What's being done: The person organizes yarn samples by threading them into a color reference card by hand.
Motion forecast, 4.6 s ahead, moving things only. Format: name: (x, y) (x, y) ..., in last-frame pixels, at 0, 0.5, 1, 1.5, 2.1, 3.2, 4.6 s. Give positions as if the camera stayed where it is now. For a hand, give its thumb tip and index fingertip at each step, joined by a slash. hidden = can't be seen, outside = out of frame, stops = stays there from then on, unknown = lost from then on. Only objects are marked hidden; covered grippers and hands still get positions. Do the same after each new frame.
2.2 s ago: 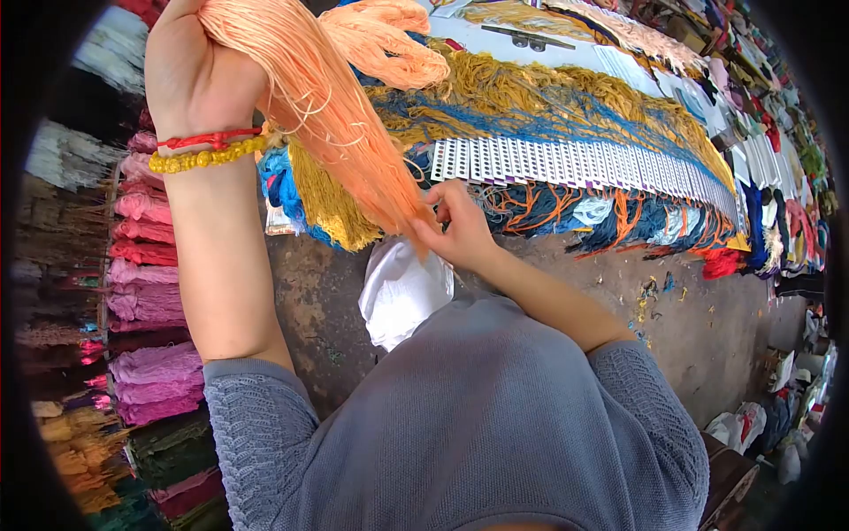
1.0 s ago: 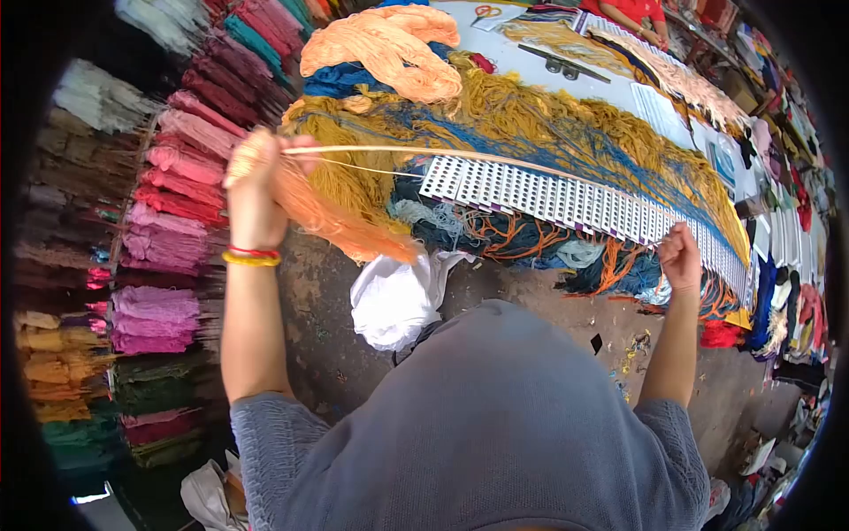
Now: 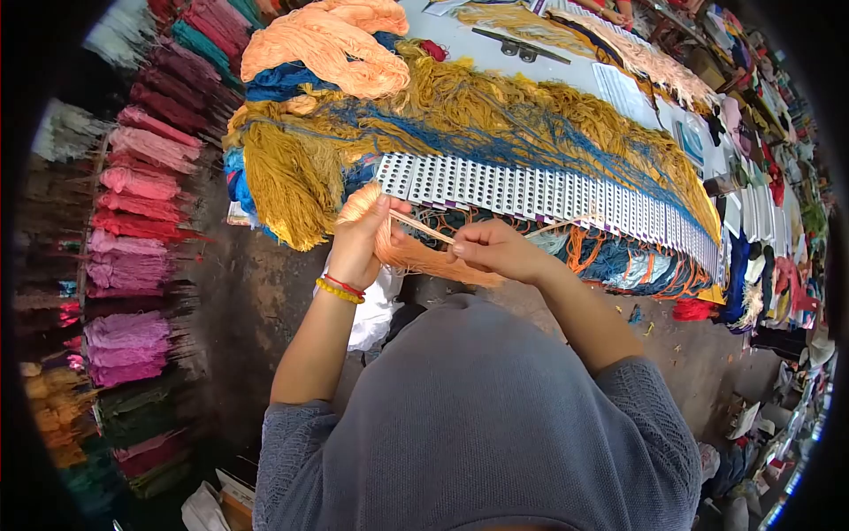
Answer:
peach yarn bundle: (395, 242) (320, 204) (311, 157) (310, 152) (304, 153) (266, 138) (351, 136)
left hand: (383, 197)/(396, 196) (331, 202)/(347, 200) (332, 154)/(345, 149) (326, 148)/(336, 149) (319, 150)/(326, 148) (285, 133)/(288, 133) (373, 139)/(381, 143)
right hand: (453, 247)/(459, 261) (473, 94)/(464, 95) (345, 138)/(336, 147) (339, 150)/(340, 150) (332, 163)/(334, 165) (602, 141)/(598, 139) (393, 162)/(397, 162)

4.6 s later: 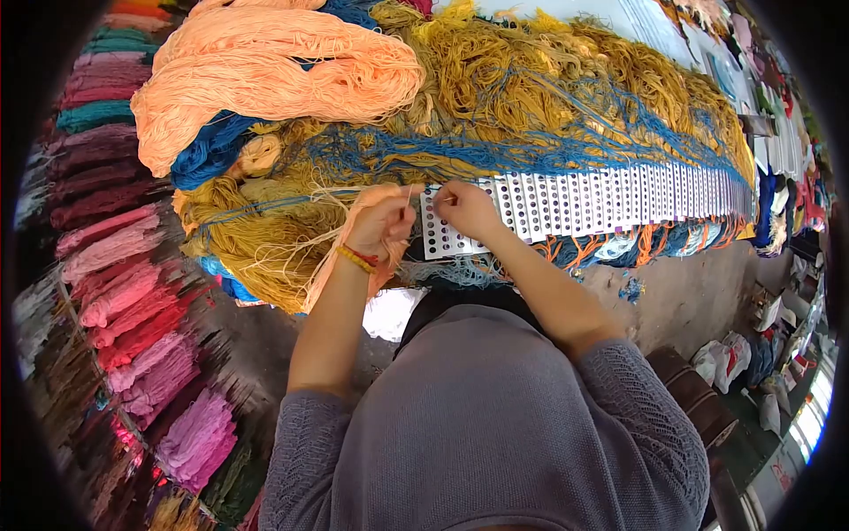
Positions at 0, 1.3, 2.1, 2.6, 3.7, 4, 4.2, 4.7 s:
peach yarn bundle: (371, 202) (334, 264) (267, 288) (355, 218) (394, 203) (300, 259) (269, 303) (354, 249)
left hand: (409, 198)/(422, 197) (361, 246)/(400, 230) (173, 260)/(177, 253) (413, 203)/(422, 208) (446, 202)/(447, 206) (236, 214)/(243, 212) (158, 253)/(168, 247) (404, 212)/(443, 209)
right hand: (438, 205)/(442, 202) (381, 259)/(383, 264) (665, 180)/(668, 179) (489, 181)/(485, 183) (458, 199)/(460, 192) (458, 201)/(464, 181) (459, 195)/(463, 181) (420, 241)/(419, 241)

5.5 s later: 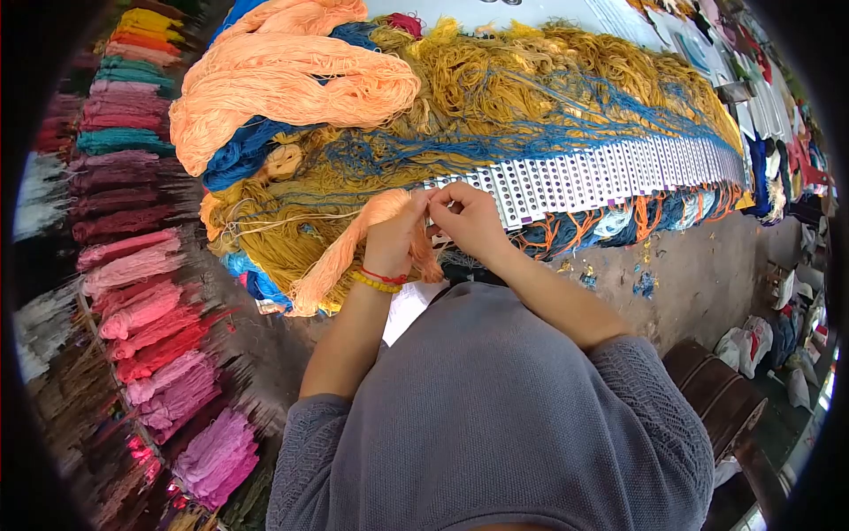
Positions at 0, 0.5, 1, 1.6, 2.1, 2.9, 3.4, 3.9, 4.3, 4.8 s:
peach yarn bundle: (378, 210) (304, 247) (320, 202) (402, 202) (402, 193) (348, 213) (368, 221) (368, 224) (375, 218) (380, 215)
left hand: (417, 193)/(441, 192) (240, 213)/(241, 235) (353, 183)/(358, 187) (459, 190)/(465, 186) (456, 179)/(463, 177) (328, 173)/(367, 172) (404, 201)/(426, 194) (400, 207)/(427, 199) (406, 200)/(433, 192) (368, 186)/(380, 190)
right hand: (432, 206)/(434, 208) (605, 139)/(607, 146) (603, 134)/(595, 134) (469, 180)/(472, 180) (471, 185)/(473, 182) (447, 184)/(447, 179) (412, 216)/(413, 220) (410, 225)/(413, 228) (418, 225)/(418, 223) (476, 186)/(478, 192)

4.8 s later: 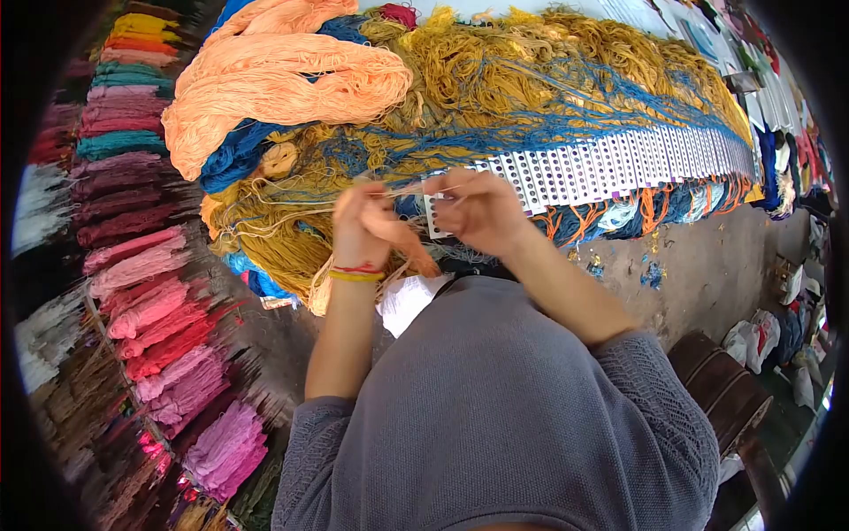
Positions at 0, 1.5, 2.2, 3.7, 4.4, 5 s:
peach yarn bundle: (371, 215) (419, 191) (432, 175) (356, 225) (372, 211) (388, 197)
left hand: (358, 186)/(371, 190) (470, 179)/(479, 187) (463, 171)/(471, 178) (382, 216)/(405, 204) (380, 195)/(401, 196) (391, 181)/(408, 193)
right hand: (465, 185)/(468, 192) (480, 173)/(483, 173) (484, 182)/(489, 181) (389, 235)/(395, 241) (419, 214)/(422, 218) (437, 212)/(438, 209)

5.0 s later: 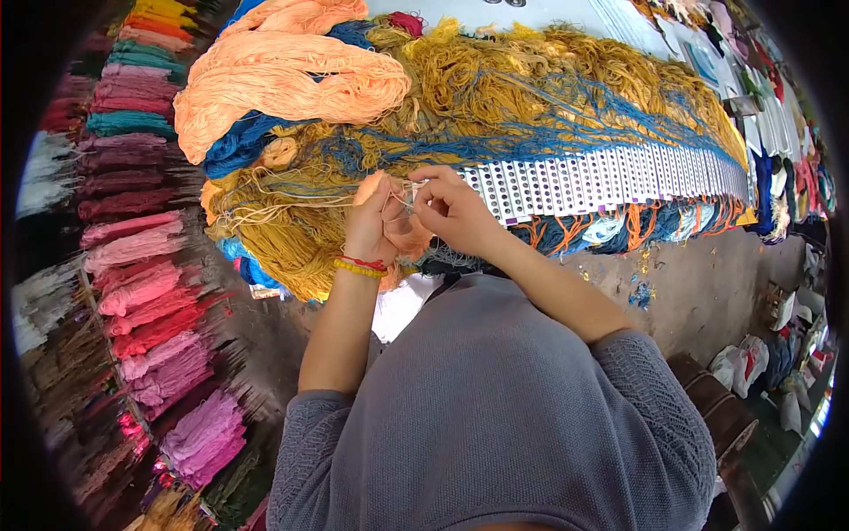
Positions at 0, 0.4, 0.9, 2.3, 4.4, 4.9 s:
peach yarn bundle: (375, 192) (372, 214) (268, 274) (393, 194) (304, 230) (371, 183)
left hand: (379, 178)/(394, 190) (348, 199)/(371, 196) (130, 257)/(136, 257) (458, 171)/(464, 178) (201, 208)/(208, 210) (448, 166)/(453, 172)
right hand: (419, 209)/(421, 206) (489, 149)/(483, 159) (766, 179)/(764, 186) (487, 178)/(489, 178) (672, 114)/(674, 121) (548, 147)/(546, 144)

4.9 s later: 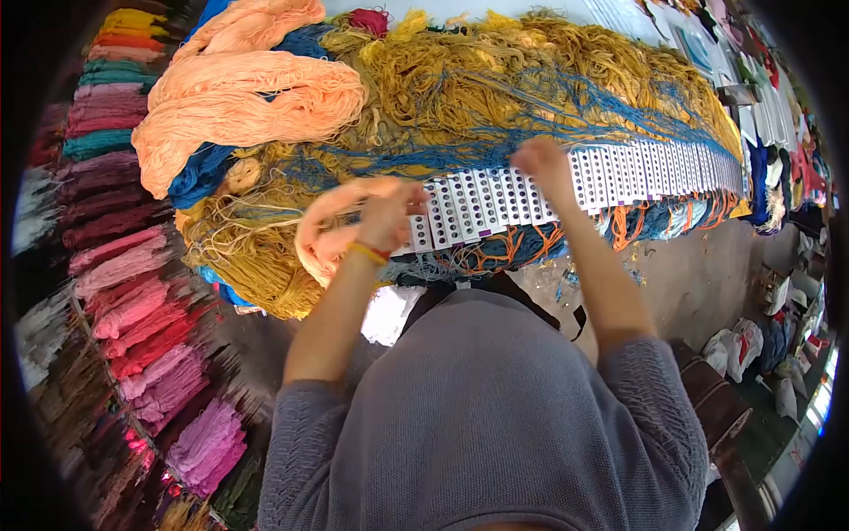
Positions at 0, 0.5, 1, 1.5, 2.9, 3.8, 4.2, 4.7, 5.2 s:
peach yarn bundle: (332, 208) (358, 214) (363, 212) (291, 243) (303, 247) (367, 214) stops
left hand: (411, 184)/(418, 188) (456, 186)/(460, 184) (464, 189)/(467, 192) (207, 208)/(221, 206) (231, 223)/(240, 225) (457, 187)/(459, 194) (466, 185)/(467, 180) (454, 183)/(455, 186) (448, 178)/(455, 172)
right hand: (523, 153)/(521, 150) (465, 181)/(467, 180) (467, 182)/(469, 182) (466, 182)/(471, 172) (549, 169)/(546, 184) (480, 181)/(485, 179) (481, 176)/(484, 175) (485, 179)/(486, 174) (479, 180)/(480, 182)

